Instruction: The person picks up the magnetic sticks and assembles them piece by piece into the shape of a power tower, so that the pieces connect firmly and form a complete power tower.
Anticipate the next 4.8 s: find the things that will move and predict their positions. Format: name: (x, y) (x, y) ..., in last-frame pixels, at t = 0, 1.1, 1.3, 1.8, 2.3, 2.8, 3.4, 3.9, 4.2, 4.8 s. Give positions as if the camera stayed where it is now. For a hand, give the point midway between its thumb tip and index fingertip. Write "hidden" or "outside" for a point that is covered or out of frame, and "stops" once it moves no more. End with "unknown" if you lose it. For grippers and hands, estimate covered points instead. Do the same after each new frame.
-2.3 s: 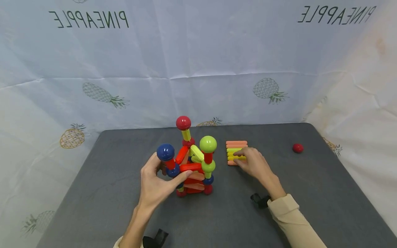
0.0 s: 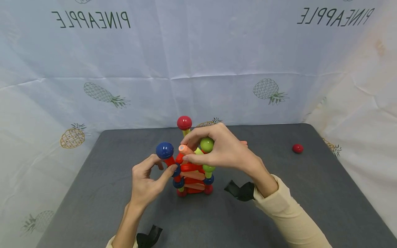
magnetic stick-and-ball tower: (191, 170) (193, 170) (192, 169) (183, 167) (177, 166) (177, 166) (191, 171) (194, 174) stops
long peach magnetic stick: (187, 152) (188, 157) (192, 159) (177, 157) (167, 152) (166, 152) (178, 150) (183, 156) (183, 145) (183, 145)
long yellow magnetic stick: (235, 158) (235, 158) (235, 158) (235, 158) (236, 159) (235, 161) (220, 116) (188, 143) (188, 156) (188, 162)
left hand: (172, 166) (175, 166) (176, 168) (163, 163) (159, 156) (173, 159) (179, 169) (176, 170) stops
right hand: (183, 156) (179, 158) (186, 145) (223, 136) (231, 161) (231, 162) (219, 114) (184, 148) (184, 163) (182, 167)

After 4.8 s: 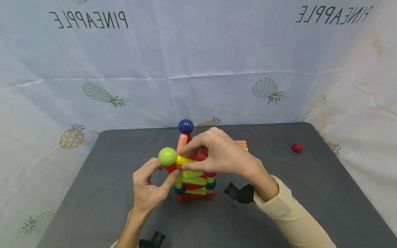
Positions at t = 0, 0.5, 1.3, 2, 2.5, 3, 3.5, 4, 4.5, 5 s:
magnetic stick-and-ball tower: (192, 174) (189, 170) (176, 167) (183, 170) (190, 170) (188, 171) (189, 171) (188, 172) (188, 171) (182, 171)
long peach magnetic stick: (182, 144) (182, 144) (173, 141) (182, 148) (193, 148) hidden hidden hidden (193, 148) (188, 148)
long yellow magnetic stick: (186, 162) (186, 163) (166, 157) (167, 153) (179, 148) (180, 144) (180, 144) (180, 144) (180, 144) (175, 146)
long yellow magnetic stick: hidden hidden (233, 154) (230, 148) (215, 121) (185, 154) (187, 159) (186, 161) (188, 163) (182, 164)
left hand: (174, 168) (172, 172) (164, 161) (173, 165) (177, 173) (176, 171) (170, 171) (170, 172) (177, 173) (171, 172)
right hand: (180, 167) (198, 140) (231, 154) (226, 149) (218, 114) (183, 156) (180, 163) (178, 165) (204, 134) (209, 151)

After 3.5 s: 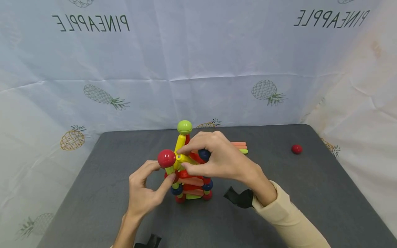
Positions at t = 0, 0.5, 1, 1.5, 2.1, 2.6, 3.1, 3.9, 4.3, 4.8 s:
magnetic stick-and-ball tower: (189, 172) (188, 173) (188, 172) (182, 171) (165, 172) (166, 172) (166, 173) (165, 175) (166, 175) (160, 173)
long peach magnetic stick: hidden hidden (193, 149) (188, 149) (169, 150) stops
long yellow magnetic stick: (180, 145) (180, 145) (180, 145) (176, 146) (157, 148) stops
long yellow magnetic stick: (187, 160) (186, 162) (188, 164) (182, 164) (164, 165) (161, 167) stops
short red magnetic stick: hidden hidden hidden (210, 152) (206, 153) (207, 154) (199, 127) (154, 155) (157, 158) (150, 155)
left hand: (170, 172) (170, 173) (177, 174) (171, 173) (153, 175) (153, 176) (153, 175) (153, 175) (153, 176) (146, 172)
right hand: (180, 164) (178, 166) (204, 135) (209, 153) (205, 157) (206, 155) (197, 132) (155, 162) (156, 163) (160, 156)

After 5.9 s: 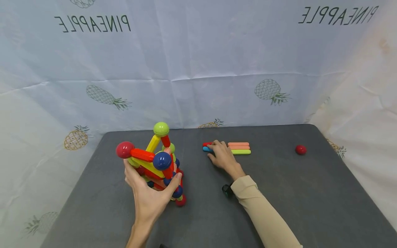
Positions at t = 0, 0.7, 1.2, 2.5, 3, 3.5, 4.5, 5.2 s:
magnetic stick-and-ball tower: (158, 170) (166, 175) (168, 175) (163, 173) (157, 168) (157, 167) (176, 170) (174, 173)
long peach magnetic stick: (169, 152) (166, 170) (166, 169) (149, 169) (149, 169) (146, 166) (162, 151) hidden
long yellow magnetic stick: (153, 145) (165, 153) hidden hidden (168, 141) (166, 151) (174, 166) (182, 170)
long yellow magnetic stick: (149, 167) (153, 154) (155, 156) (154, 146) (154, 146) (154, 143) (176, 150) hidden
short red magnetic stick: (143, 155) (144, 153) (147, 150) (145, 140) (145, 140) (144, 137) (175, 139) (191, 142)
short blue magnetic stick: (208, 149) (203, 139) (161, 142) (154, 156) (142, 155) (141, 154) (156, 147) (171, 143)
short red magnetic stick: (208, 145) (208, 145) hidden hidden hidden (208, 145) (183, 125) (169, 157)
left hand: (153, 163) (157, 180) (156, 178) (146, 170) (130, 164) (151, 163) (164, 176) (165, 177)
right hand: (207, 152) (200, 142) (160, 149) (154, 157) (196, 130) (207, 148) (180, 129) (166, 160)

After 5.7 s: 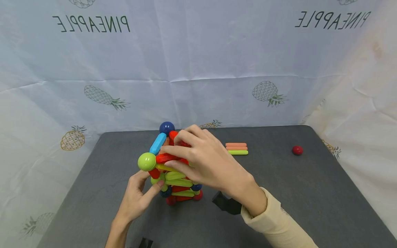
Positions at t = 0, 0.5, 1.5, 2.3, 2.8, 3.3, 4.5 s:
magnetic stick-and-ball tower: (172, 174) (174, 169) (184, 171) stops
short red magnetic stick: (168, 158) (179, 159) stops
long lime green magnetic stick: (238, 152) (238, 152) (230, 142) (181, 105) (176, 108) stops
left hand: (163, 178) (163, 177) (171, 176) stops
right hand: (166, 159) (221, 138) (225, 142) (176, 97) (171, 105) (191, 102) (234, 152)

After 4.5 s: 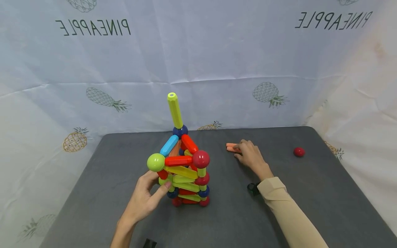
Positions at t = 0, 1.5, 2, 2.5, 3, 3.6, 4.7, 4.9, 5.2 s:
magnetic stick-and-ball tower: (183, 172) (184, 176) (184, 176) (184, 176) (184, 176) (184, 176) (188, 162) stops
long peach magnetic stick: (176, 149) (176, 149) (176, 149) (176, 149) (176, 149) (176, 149) (187, 164) (190, 163) (190, 162)
long yellow magnetic stick: (181, 172) (181, 172) (181, 172) (181, 172) (181, 172) (181, 172) (186, 140) stops
short red magnetic stick: (190, 144) (190, 144) (190, 144) (190, 144) (190, 144) (190, 144) (180, 134) stops
short blue magnetic stick: (169, 146) (169, 146) (169, 146) (169, 146) (169, 146) (169, 146) (182, 151) (185, 149) (186, 149)
short red magnetic stick: (179, 161) (179, 161) (179, 161) (179, 161) (179, 161) (179, 161) (198, 138) stops
long lime green magnetic stick: (176, 110) (169, 117) (170, 123) stops
long peach magnetic stick: (234, 149) (222, 147) (215, 123) (195, 134) (187, 134) (189, 137) (188, 112) stops
long peach magnetic stick: (233, 145) (233, 145) (233, 145) (233, 145) (233, 145) (233, 145) (229, 120) (222, 109) (206, 119)
left hand: (171, 180) (171, 128) (174, 131) (173, 132) (174, 132) (164, 143) (177, 148) (180, 146) (175, 137)
right hand: (235, 153) (219, 149) (213, 126) (192, 137) (183, 139) (222, 121) (228, 119) (220, 109) (202, 121)

